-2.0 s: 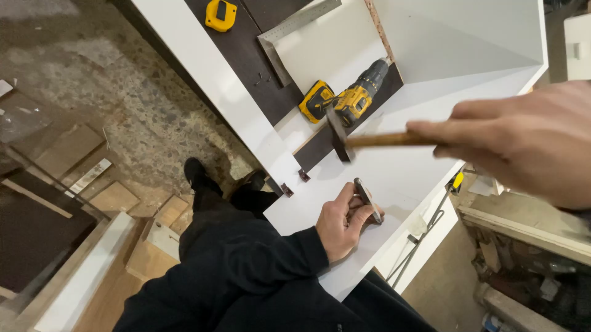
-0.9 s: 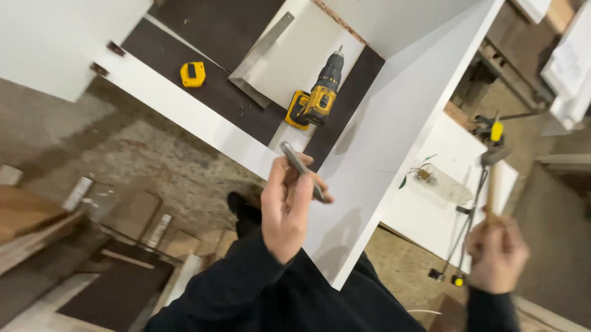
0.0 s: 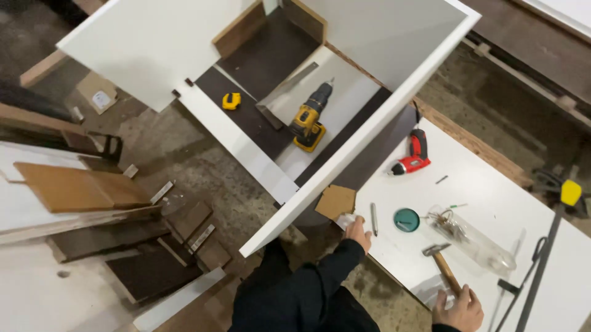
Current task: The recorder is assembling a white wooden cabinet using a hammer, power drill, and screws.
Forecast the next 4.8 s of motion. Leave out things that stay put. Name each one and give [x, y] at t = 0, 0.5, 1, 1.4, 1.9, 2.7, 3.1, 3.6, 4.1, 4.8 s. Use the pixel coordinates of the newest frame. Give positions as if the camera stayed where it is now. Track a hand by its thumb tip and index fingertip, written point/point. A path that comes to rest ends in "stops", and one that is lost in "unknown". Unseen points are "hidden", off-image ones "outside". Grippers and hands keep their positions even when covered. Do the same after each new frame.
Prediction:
wooden-handled hammer: [445, 269] [436, 252] [436, 252] [436, 252] hidden hidden hidden hidden hidden hidden
yellow and black cordless drill: [309, 118] [309, 118] [309, 118] [309, 118] [309, 118] [332, 110] [326, 89] [230, 91] [210, 80] [186, 76]
small screw: hidden hidden hidden hidden [224, 98] hidden hidden [147, 32] [129, 27] [149, 34]
left hand: [370, 232]/[363, 222] [257, 262]/[256, 257] [201, 169]/[205, 159] [194, 159]/[201, 154] [221, 101]/[228, 101] [205, 89]/[206, 102] [185, 68]/[189, 73] [129, 25]/[135, 25] [121, 23]/[127, 23] [144, 31]/[152, 31]

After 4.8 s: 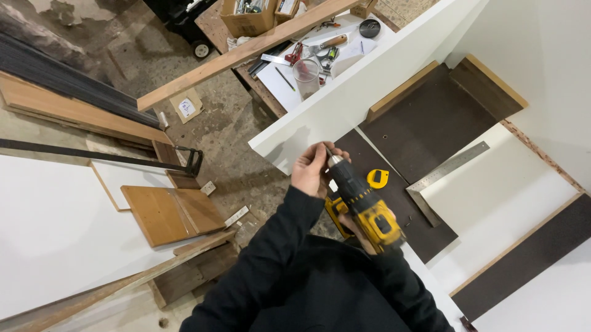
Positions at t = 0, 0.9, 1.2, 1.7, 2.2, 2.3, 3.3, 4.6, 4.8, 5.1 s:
yellow and black cordless drill: [364, 207] [351, 182] [352, 183] stops
small screw: [328, 150] [317, 128] [316, 128] [313, 126] [312, 127] [315, 130] stops
left hand: [322, 146]/[332, 147] [311, 124]/[321, 125] [310, 124]/[320, 125] [310, 137]/[316, 132] [305, 138]/[287, 129] [306, 137]/[288, 131] [307, 141]/[288, 132] stops
right hand: [342, 219]/[349, 203] [337, 193]/[339, 183] [335, 192]/[338, 183] [338, 193]/[340, 183] [340, 194]/[340, 183] [342, 195]/[340, 186] [339, 194]/[334, 181] [364, 179]/[344, 176] [361, 181]/[345, 176] [341, 192]/[341, 182]

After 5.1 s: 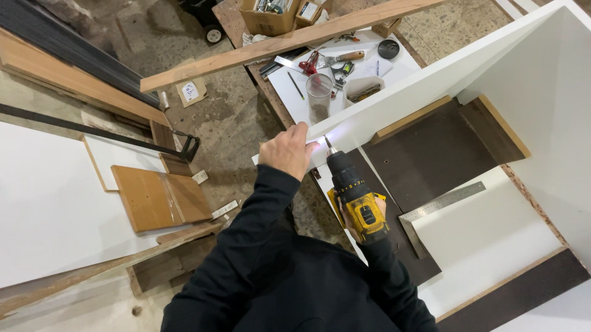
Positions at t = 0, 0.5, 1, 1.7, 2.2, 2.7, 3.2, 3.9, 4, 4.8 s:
yellow and black cordless drill: [356, 200] [354, 200] [355, 201] [354, 200] [354, 198] [373, 191] [373, 188] [370, 190] [371, 189] [374, 187]
small screw: [326, 139] [327, 137] [328, 139] [324, 140] [325, 141] [342, 133] [343, 130] [340, 130] [339, 128] [343, 126]
left hand: [318, 147]/[302, 134] [319, 146]/[301, 134] [319, 146]/[303, 135] [315, 154]/[314, 149] [321, 137]/[329, 141] [339, 132]/[350, 136] [339, 126]/[349, 132] [324, 135]/[308, 106] [327, 140]/[308, 129] [328, 145]/[311, 128]
right hand: [339, 201]/[341, 192] [331, 197]/[343, 187] [337, 197]/[347, 187] [336, 196]/[345, 188] [338, 199]/[347, 189] [352, 195]/[361, 189] [354, 193]/[357, 187] [352, 192]/[355, 186] [351, 192]/[355, 185] [355, 188]/[355, 177]

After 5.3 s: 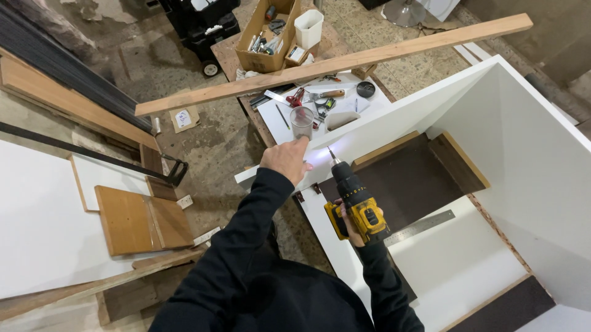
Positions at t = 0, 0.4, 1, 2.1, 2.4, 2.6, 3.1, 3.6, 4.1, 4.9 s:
yellow and black cordless drill: [357, 207] [357, 206] [360, 203] [356, 202] [356, 209] [363, 239] outside outside outside outside
small screw: [329, 149] [329, 150] [331, 151] [332, 152] [341, 153] [375, 171] outside outside outside outside
left hand: [313, 167]/[300, 150] [312, 168]/[299, 151] [314, 168]/[301, 151] [328, 146]/[337, 152] [338, 149]/[347, 155] [372, 170]/[379, 179] outside outside outside outside
right hand: [341, 209]/[340, 203] [340, 209]/[340, 202] [344, 206]/[347, 200] [341, 205]/[344, 198] [340, 210]/[346, 207] [347, 233]/[351, 231] outside outside outside outside

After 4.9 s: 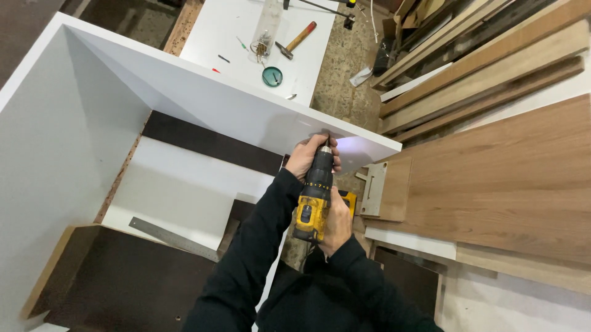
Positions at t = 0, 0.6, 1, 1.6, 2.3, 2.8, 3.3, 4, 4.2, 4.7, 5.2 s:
left hand: [324, 135]/[333, 144] [307, 125]/[304, 121] [302, 164]/[317, 96] [298, 184]/[317, 100] [299, 183]/[317, 101] [298, 181]/[317, 101] [299, 180]/[316, 101] [301, 180]/[319, 101] [302, 178]/[319, 100] [302, 177]/[319, 101] [301, 177]/[293, 144]
right hand: [304, 210]/[320, 191] [302, 205]/[321, 189] [305, 204]/[325, 187] [306, 207]/[326, 188] [308, 206]/[328, 190] [307, 208]/[327, 191] [310, 207]/[328, 191] [312, 207]/[329, 190] [311, 208]/[330, 189] [315, 204]/[342, 174] [318, 202]/[341, 172]

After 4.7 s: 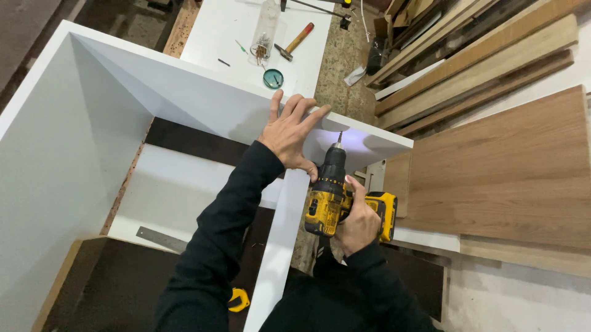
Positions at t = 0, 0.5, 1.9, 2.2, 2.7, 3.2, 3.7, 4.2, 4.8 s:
yellow and black cordless drill: [331, 196] [329, 198] [331, 199] [329, 198] [328, 197] [325, 203] [318, 213] [308, 196] [310, 194]
small screw: [341, 134] [339, 135] [337, 135] [337, 133] [336, 134] [333, 140] [316, 148] [312, 130] [313, 128]
left hand: [312, 181]/[325, 104] [312, 182]/[302, 149] [294, 159]/[285, 141] [319, 142]/[325, 143] [333, 130]/[341, 136] [331, 136]/[338, 144] [311, 144]/[321, 150] [309, 127]/[317, 135] [311, 126]/[320, 134]
right hand: [327, 207]/[352, 176] [329, 205]/[351, 174] [328, 210]/[340, 188] [328, 206]/[340, 192] [330, 206]/[342, 192] [338, 208]/[350, 179] [331, 215]/[339, 192] [309, 204]/[320, 179] [307, 204]/[320, 177]

